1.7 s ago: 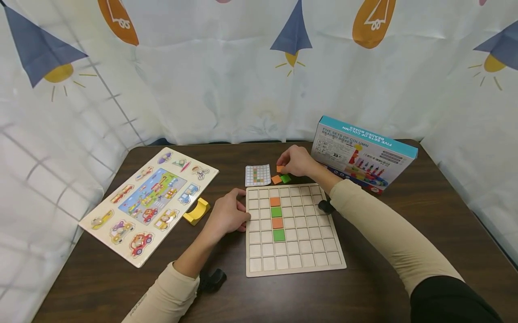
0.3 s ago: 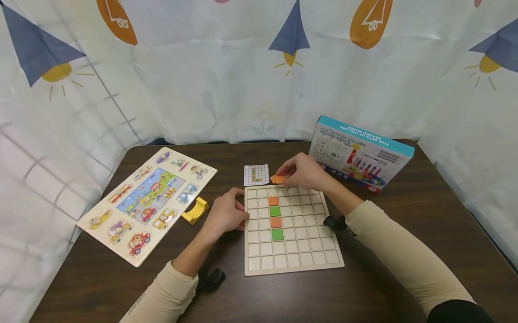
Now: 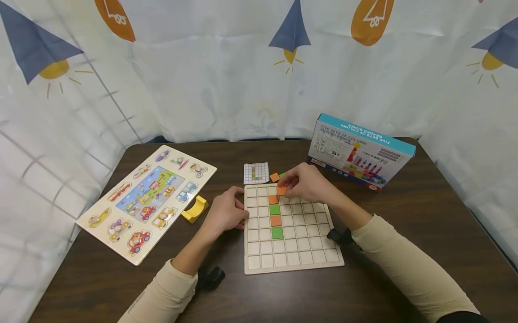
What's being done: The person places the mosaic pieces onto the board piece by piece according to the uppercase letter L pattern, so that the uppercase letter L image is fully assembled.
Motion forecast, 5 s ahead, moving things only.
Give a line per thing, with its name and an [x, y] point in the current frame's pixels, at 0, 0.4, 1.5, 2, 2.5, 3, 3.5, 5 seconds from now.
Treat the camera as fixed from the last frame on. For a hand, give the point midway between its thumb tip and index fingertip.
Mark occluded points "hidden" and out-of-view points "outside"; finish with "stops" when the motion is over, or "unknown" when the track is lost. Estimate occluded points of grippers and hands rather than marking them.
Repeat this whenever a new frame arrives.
orange square tile: [282, 191] [280, 208] [280, 242] stops
right hand: [275, 193] [273, 211] [274, 248] [273, 252] [272, 252] [272, 251] [272, 250] [280, 179]

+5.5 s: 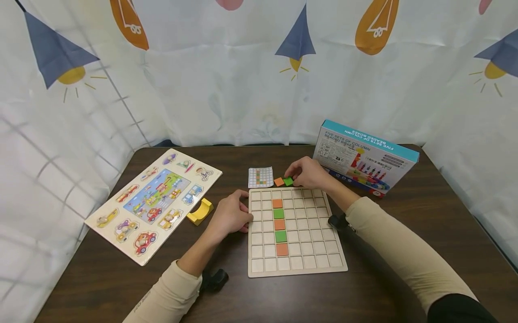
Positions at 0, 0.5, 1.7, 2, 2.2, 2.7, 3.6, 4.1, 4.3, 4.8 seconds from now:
green square tile: [288, 181] [288, 181] [290, 181] [290, 183] [289, 185] [290, 193] [291, 217] [293, 233] [294, 236] [294, 244]
right hand: [283, 182] [281, 182] [283, 183] [281, 185] [281, 187] [282, 194] [284, 220] [287, 237] [287, 241] [288, 250]

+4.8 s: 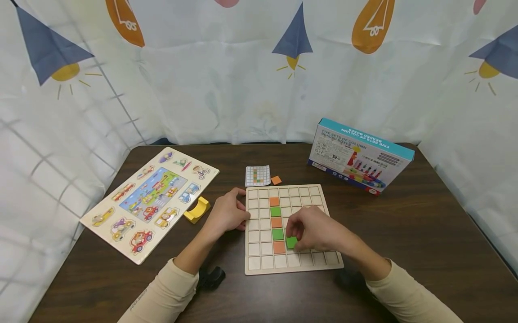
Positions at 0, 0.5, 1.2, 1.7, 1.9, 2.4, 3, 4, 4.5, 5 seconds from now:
right hand: [285, 248] [284, 251] [284, 251] [279, 237] [279, 229] [277, 205] [276, 185] [269, 181] stops

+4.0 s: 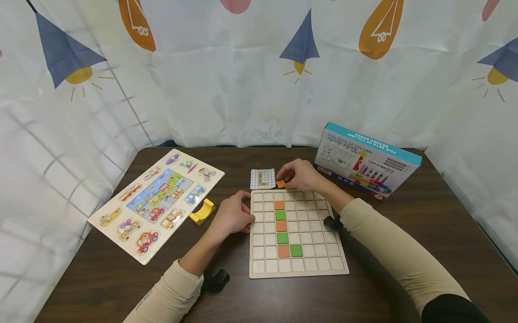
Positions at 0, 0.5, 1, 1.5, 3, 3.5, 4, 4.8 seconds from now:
orange square tile: [281, 184] [281, 184] [283, 182] [285, 184] [298, 209] [305, 226] [310, 241] hidden
right hand: [274, 184] [273, 184] [275, 183] [279, 185] [290, 212] [298, 230] [302, 246] unknown

